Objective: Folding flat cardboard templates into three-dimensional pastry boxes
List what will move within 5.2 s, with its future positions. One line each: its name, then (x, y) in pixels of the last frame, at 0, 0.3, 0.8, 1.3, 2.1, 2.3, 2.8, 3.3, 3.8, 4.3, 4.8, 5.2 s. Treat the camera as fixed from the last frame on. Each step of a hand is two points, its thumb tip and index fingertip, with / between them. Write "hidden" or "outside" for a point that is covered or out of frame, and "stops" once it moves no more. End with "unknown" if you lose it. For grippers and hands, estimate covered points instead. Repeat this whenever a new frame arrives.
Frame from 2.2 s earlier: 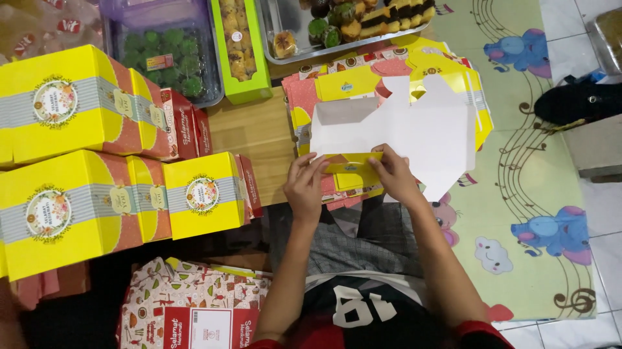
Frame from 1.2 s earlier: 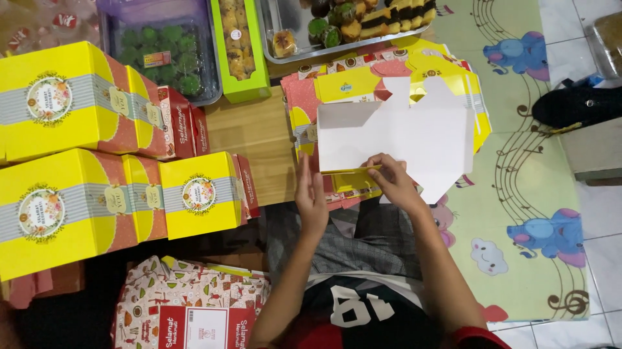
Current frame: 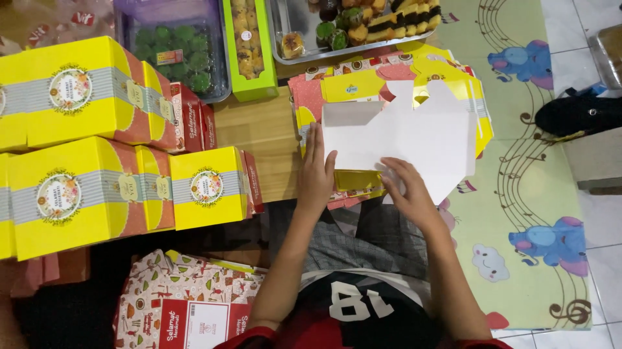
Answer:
yellow cardboard pastry box (folded from template): (397, 139) (392, 137) (388, 133) (390, 131) (375, 130) (370, 130) (357, 125) (366, 121) (362, 131) (367, 143) (374, 158) (364, 146)
left hand: (333, 150)/(321, 124) (345, 169)/(347, 159) (342, 166)/(345, 163) (341, 170)/(346, 166) (344, 170)/(350, 161) (342, 171)/(352, 163) (347, 178)/(344, 155) (370, 204)/(364, 173) (296, 178)/(292, 159) (328, 176)/(323, 158) (342, 196)/(345, 207) (337, 195)/(343, 191)
right hand: (384, 179)/(378, 161) (420, 212)/(408, 180) (402, 167)/(403, 168) (390, 169)/(388, 155) (360, 183)/(354, 157) (359, 186)/(353, 161) (358, 185)/(355, 161) (368, 167)/(382, 139) (406, 143)/(392, 123) (395, 127)/(382, 117) (391, 197)/(393, 184) (387, 183)/(381, 175)

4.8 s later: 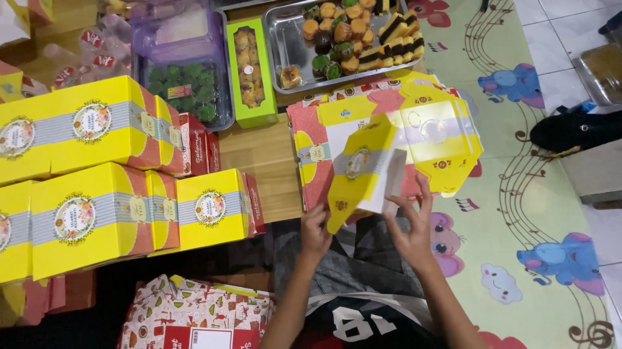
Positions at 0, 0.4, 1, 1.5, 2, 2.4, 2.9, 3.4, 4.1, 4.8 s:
yellow cardboard pastry box (folded from template): (365, 174) (357, 163) (351, 148) (327, 147) (326, 146) (336, 151) (335, 147) (329, 150) (340, 148) (341, 151)
left hand: (337, 211)/(341, 222) (334, 211)/(339, 206) (331, 185)/(321, 179) (322, 178)/(318, 175) (325, 177)/(321, 174) (328, 180)/(328, 167) (321, 173)/(315, 161) (311, 173)/(297, 166) (325, 180)/(325, 169) (338, 191)/(330, 166)
right hand: (383, 210)/(385, 197) (380, 198)/(374, 190) (373, 173)/(369, 168) (351, 166)/(348, 159) (351, 167)/(348, 163) (359, 166)/(354, 161) (356, 166)/(352, 161) (357, 165)/(354, 161) (359, 170)/(355, 163) (359, 174)/(358, 163)

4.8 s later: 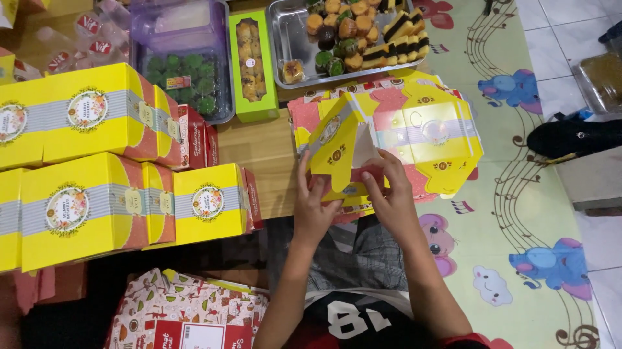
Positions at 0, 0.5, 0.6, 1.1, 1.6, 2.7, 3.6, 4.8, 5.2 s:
yellow cardboard pastry box (folded from template): (345, 150) (348, 153) (351, 153) (342, 147) (303, 150) (354, 164) (355, 173) (356, 165) (356, 160)
left hand: (340, 191)/(333, 165) (343, 192)/(343, 171) (344, 192)/(345, 173) (344, 191)/(308, 169) (312, 178)/(267, 161) (319, 173)/(308, 157) (319, 176)/(311, 161) (326, 180)/(321, 162) (323, 170)/(302, 153)
right hand: (364, 174)/(363, 163) (367, 173)/(365, 159) (371, 175)/(371, 159) (355, 178)/(356, 170) (330, 208)/(322, 196) (379, 176)/(391, 153) (385, 178)/(413, 150) (392, 128)/(410, 118) (405, 131)/(429, 116)

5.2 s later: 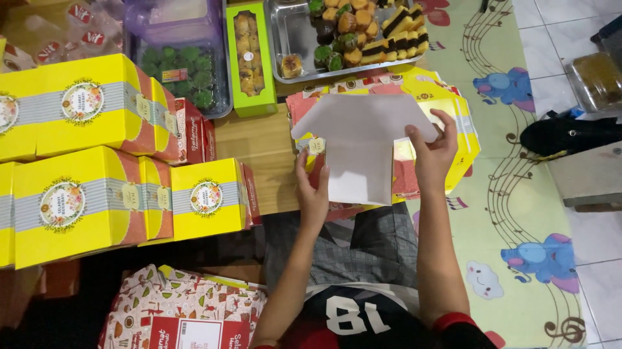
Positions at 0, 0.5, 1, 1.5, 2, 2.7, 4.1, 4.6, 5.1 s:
yellow cardboard pastry box (folded from template): (360, 155) (358, 165) (353, 165) (355, 164) (356, 164) (360, 166) (361, 151) (358, 146) (349, 165)
left hand: (326, 164)/(305, 147) (309, 173)/(319, 144) (327, 177)/(317, 151) (324, 173)/(313, 149) (324, 179)/(317, 153) (331, 178)/(318, 151) (327, 170)/(314, 148) (325, 164)/(308, 167) (335, 167)/(308, 139)
right hand: (409, 126)/(434, 111) (400, 168)/(398, 153) (375, 174)/(389, 152) (380, 173)/(394, 151) (383, 178)/(384, 162) (387, 177)/(387, 163) (365, 184)/(422, 158) (358, 207)/(404, 155) (373, 191)/(395, 147)

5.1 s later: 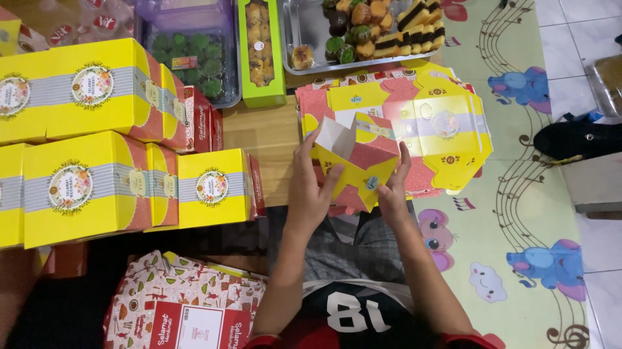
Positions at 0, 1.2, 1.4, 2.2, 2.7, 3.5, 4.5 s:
yellow cardboard pastry box (folded from template): (356, 160) (341, 155) (351, 166) (360, 172) (372, 162) (356, 155) (353, 154)
left hand: (342, 161)/(316, 132) (308, 164)/(301, 149) (306, 159)/(315, 163) (349, 201)/(304, 142) (353, 189)/(332, 144) (327, 149)/(332, 145) (323, 150)/(327, 146)
right hand: (379, 187)/(403, 144) (406, 178)/(415, 156) (430, 153)/(420, 127) (378, 202)/(421, 133) (386, 181)/(412, 130) (391, 148)/(387, 139) (362, 165)/(389, 142)

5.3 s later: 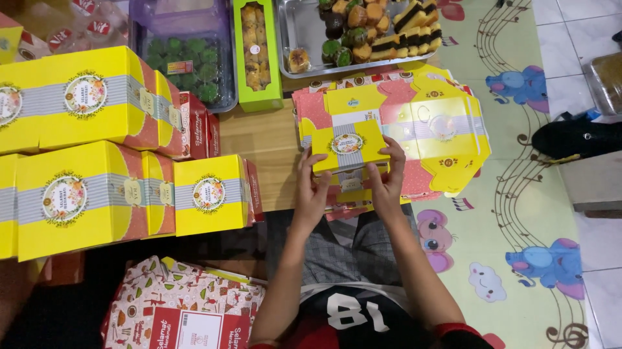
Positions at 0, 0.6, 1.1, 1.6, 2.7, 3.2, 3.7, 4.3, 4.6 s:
yellow cardboard pastry box (folded from template): (349, 155) (348, 157) (345, 163) (346, 165) (328, 160) (250, 135) (234, 137) (228, 129) (236, 128)
assembled yellow pastry box: (210, 194) (210, 194) (210, 194) (210, 194) (210, 194) (210, 194) (222, 201) (225, 191) (226, 191)
left hand: (329, 168)/(328, 154) (325, 171)/(320, 159) (322, 176)/(323, 163) (325, 180)/(324, 167) (318, 187)/(311, 176) (310, 182)/(284, 170) (280, 232)/(268, 229) (280, 210)/(252, 209) (296, 219)/(271, 224)
right hand: (372, 162)/(382, 154) (376, 168)/(375, 167) (376, 172)/(374, 172) (378, 172)/(379, 171) (350, 165)/(361, 145) (270, 118)/(273, 104) (255, 120)/(260, 103) (254, 118)/(260, 122) (306, 147)/(302, 134)

